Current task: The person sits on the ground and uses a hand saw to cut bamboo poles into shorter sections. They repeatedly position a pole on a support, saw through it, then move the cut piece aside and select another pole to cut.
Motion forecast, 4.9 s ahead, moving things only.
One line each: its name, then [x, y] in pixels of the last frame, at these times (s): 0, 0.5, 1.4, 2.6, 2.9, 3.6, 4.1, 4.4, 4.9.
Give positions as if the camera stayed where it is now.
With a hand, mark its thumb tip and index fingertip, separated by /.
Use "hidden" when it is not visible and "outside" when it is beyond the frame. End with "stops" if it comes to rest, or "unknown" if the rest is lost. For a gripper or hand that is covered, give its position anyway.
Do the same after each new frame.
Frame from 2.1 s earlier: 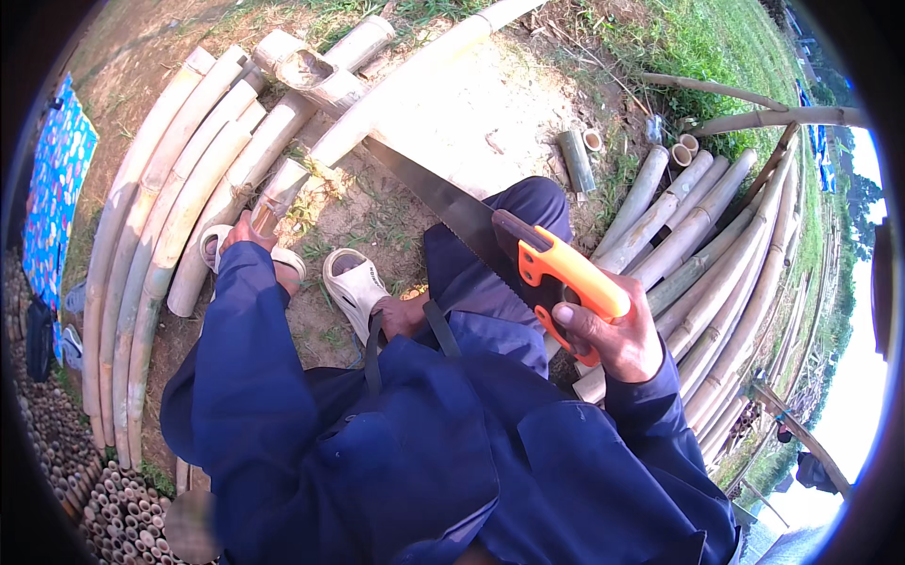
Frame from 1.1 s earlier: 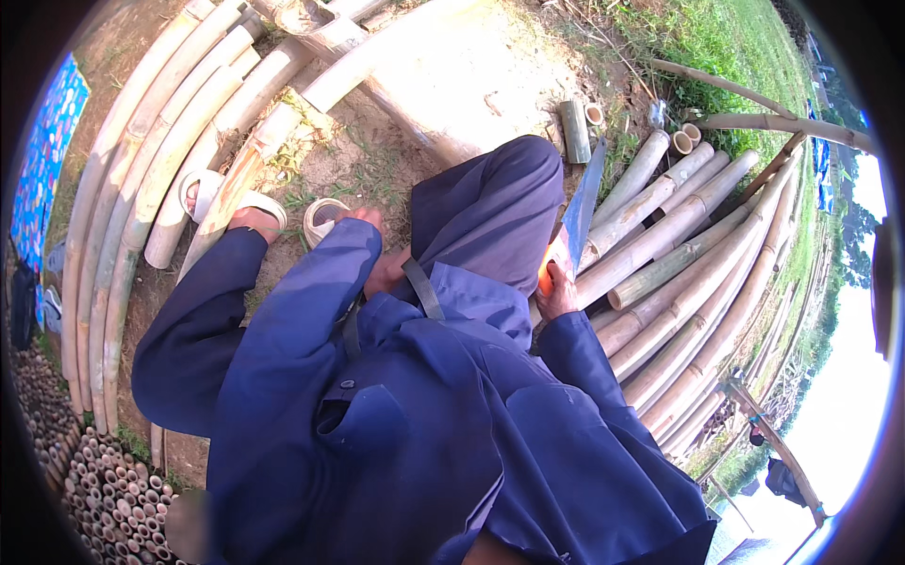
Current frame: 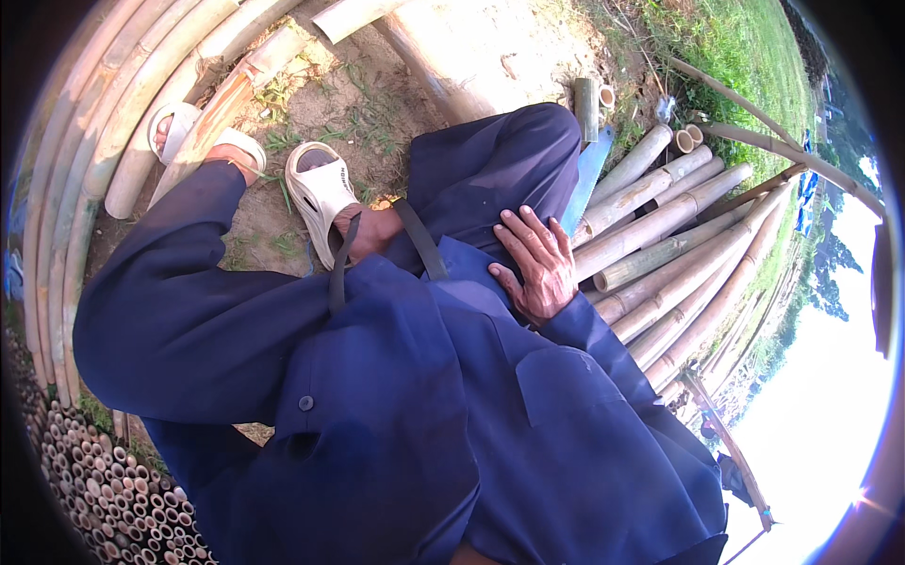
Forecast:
shorter bamboo pole section: [198, 138] [198, 138] [163, 197] [98, 171] [111, 119] [120, 99] [111, 98] stops
thin split bamboo strip: [120, 424] [120, 424] [120, 424] [120, 424] [120, 424] [127, 260] [132, 248] [111, 242] [112, 245]
left hand: [140, 332]/[130, 328] [154, 345]/[144, 346] [176, 292]/[170, 308] [63, 214]/[92, 181] [75, 177]/[94, 175] [182, 220]/[162, 225] [192, 188]/[182, 178] [168, 191]/[154, 182] [151, 225]/[133, 215]
right hand: [492, 269]/[501, 228] [472, 249]/[491, 205] [304, 84]/[274, 33] outside outside outside [383, 13]/outside [440, 49]/[446, 5] [494, 79]/[506, 44]

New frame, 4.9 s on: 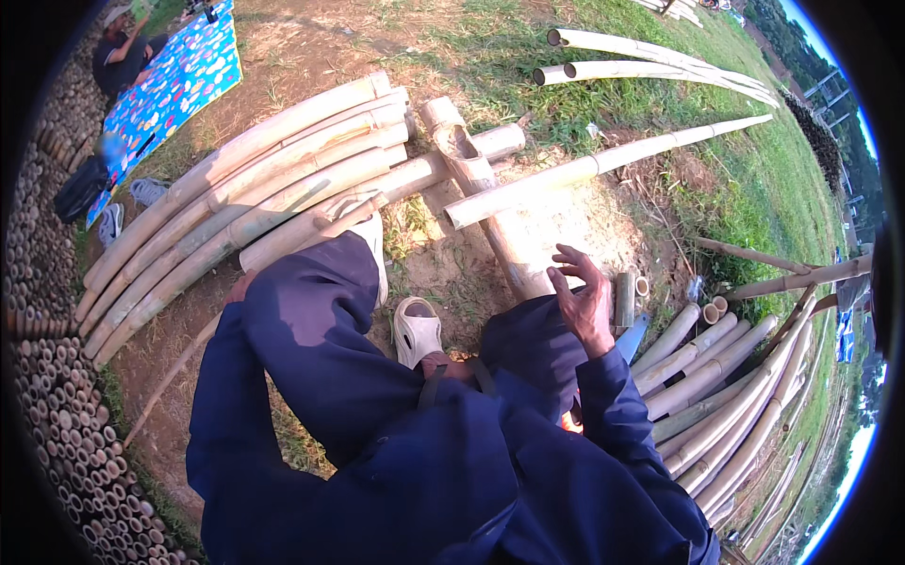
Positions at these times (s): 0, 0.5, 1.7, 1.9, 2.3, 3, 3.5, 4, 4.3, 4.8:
long bamboo pole: [622, 155] [622, 155] [642, 149] [658, 143] [636, 148] [498, 191] [495, 205] [489, 206] [481, 219] [346, 236]
thin split bamboo strip: [247, 287] [272, 244] [314, 324] stops
left hand: [266, 299]/[255, 282] [278, 263]/[267, 241] [522, 216]/[504, 177] [519, 213]/[504, 176] [499, 212]/[488, 183] [206, 366]/[198, 338] [222, 272]/[213, 228] [474, 244]/[449, 210] [471, 245]/[464, 226] [274, 289]/[265, 259]
right hand: [551, 272]/[560, 248] [581, 313]/[593, 299] [545, 310]/[558, 293] [545, 309]/[558, 293] [547, 313]/[560, 294] [553, 309]/[565, 285] [546, 306]/[560, 282] [554, 312]/[566, 289] [562, 312]/[573, 292] [562, 305]/[574, 283]

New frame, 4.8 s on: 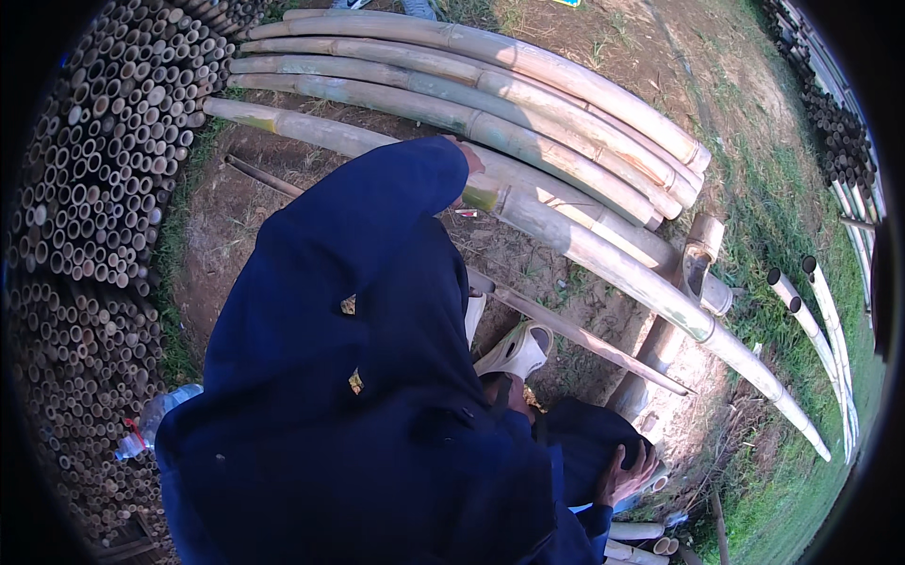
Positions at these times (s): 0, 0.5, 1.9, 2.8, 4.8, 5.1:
long bamboo pole: [566, 237] [532, 236] [483, 251] [523, 258] [535, 287] [529, 237]
thin split bamboo strip: [484, 284] [484, 284] [482, 302] [402, 199] [412, 225] [420, 177]
left hand: [462, 201]/[477, 168] [366, 185]/[386, 147] [341, 161]/[298, 132] [360, 162]/[337, 174] [377, 188]/[386, 199] [386, 145]/[390, 161]
right hand: [621, 447]/[641, 442] [626, 442]/[653, 435] [568, 344]/[566, 330] [568, 290]/[580, 270] [580, 317]/[574, 277] [595, 282]/[589, 238]

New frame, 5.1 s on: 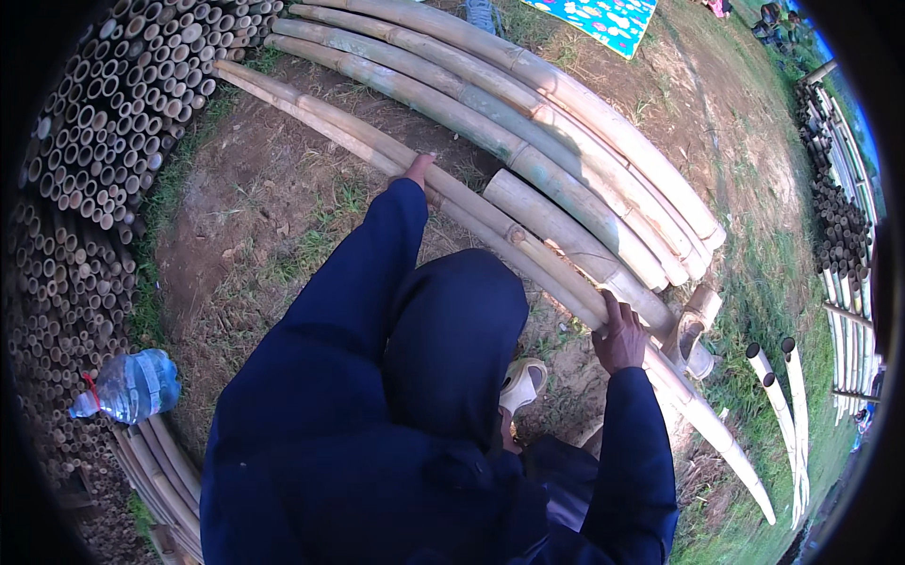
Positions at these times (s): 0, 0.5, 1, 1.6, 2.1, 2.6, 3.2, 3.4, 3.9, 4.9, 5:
hand saw with orange handle: hidden hidden [618, 541] [618, 541] [618, 541] [618, 541] [547, 545] [555, 548] outside [667, 468] [666, 463]
long bamboo pole: [552, 278] [585, 298] [625, 325] [659, 357] [653, 368] [634, 362] [642, 362] [654, 373] [663, 380] [652, 360] [655, 361]
thin split bamboo strip: [460, 195] [501, 220] [518, 227] [565, 267] [554, 267] [521, 260] [514, 247] [510, 247] [517, 246] [522, 242] [524, 242]
left hand: [426, 151]/[422, 168] [401, 136]/[375, 149] [616, 316]/[635, 277] [635, 366]/[654, 341] [620, 362]/[635, 342] [583, 341]/[602, 316] [583, 334]/[605, 306] [582, 338]/[603, 309] [586, 339]/[608, 311] [596, 328]/[614, 307] [596, 330]/[616, 307]
right hand: [600, 332]/[606, 291] [593, 306]/[593, 271] [579, 292]/[586, 261] [557, 293]/[583, 259] [542, 374]/[562, 340] [528, 511]/[563, 498] [472, 524]/[487, 522] [479, 523]/[493, 519] outside [579, 501]/[588, 500] [578, 498]/[587, 497]

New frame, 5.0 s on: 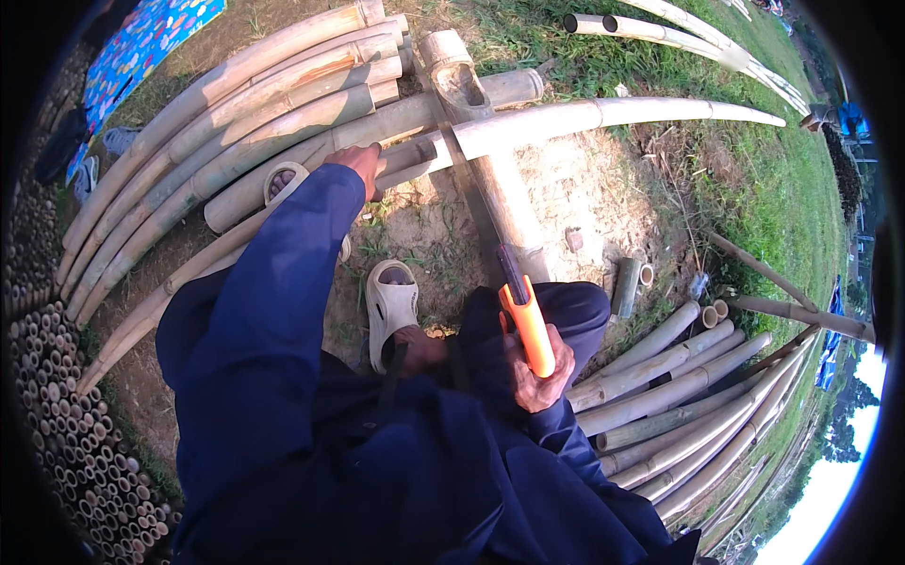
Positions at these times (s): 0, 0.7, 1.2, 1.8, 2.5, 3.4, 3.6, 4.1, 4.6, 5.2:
hand saw with orange handle: [496, 240] [488, 226] [464, 180] [488, 249] [466, 210] [463, 202] [475, 213] [457, 167] [453, 166] [498, 272]
right hand: [508, 341]/[519, 328] [500, 312]/[503, 294] [485, 269]/[487, 262] [499, 337]/[504, 328] [486, 305]/[489, 290] [480, 299]/[482, 293] [487, 306]/[489, 294] [475, 266]/[480, 268] [473, 258]/[482, 264] [514, 370]/[517, 347]

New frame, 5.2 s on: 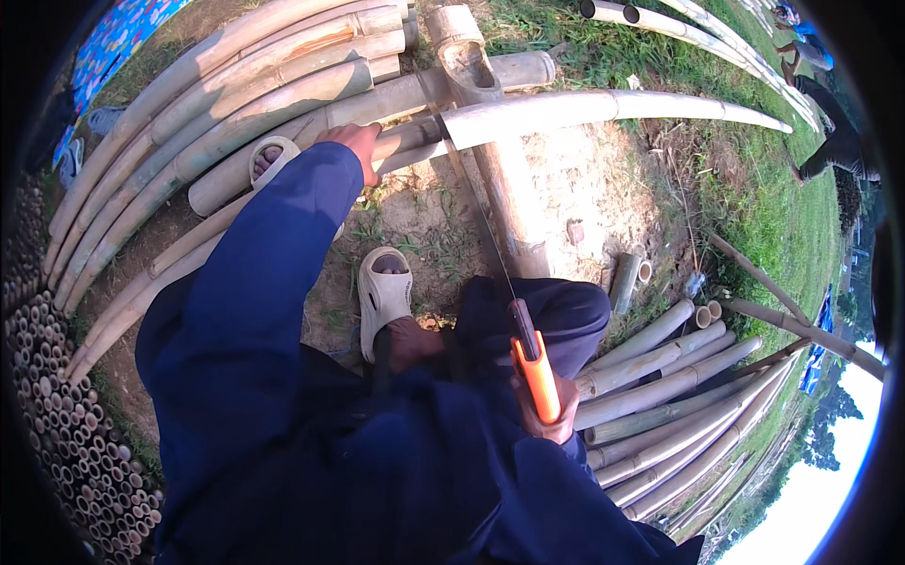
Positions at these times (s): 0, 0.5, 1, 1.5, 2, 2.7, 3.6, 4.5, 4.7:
hand saw with orange handle: [506, 275] [498, 259] [485, 220] [478, 179] [469, 161] [461, 155] [489, 225] [482, 204] [483, 192]
thin split bamboo strip: [225, 219] [236, 213] [232, 213] [232, 212] [228, 209] [216, 222] [101, 362] stops
right hand: [515, 373]/[519, 349] [508, 359]/[512, 337] [497, 317]/[499, 303] [489, 282]/[494, 283] [481, 266]/[487, 268] [474, 255]/[480, 250] [504, 330]/[506, 320] [495, 306]/[501, 308] [499, 292]/[504, 285]

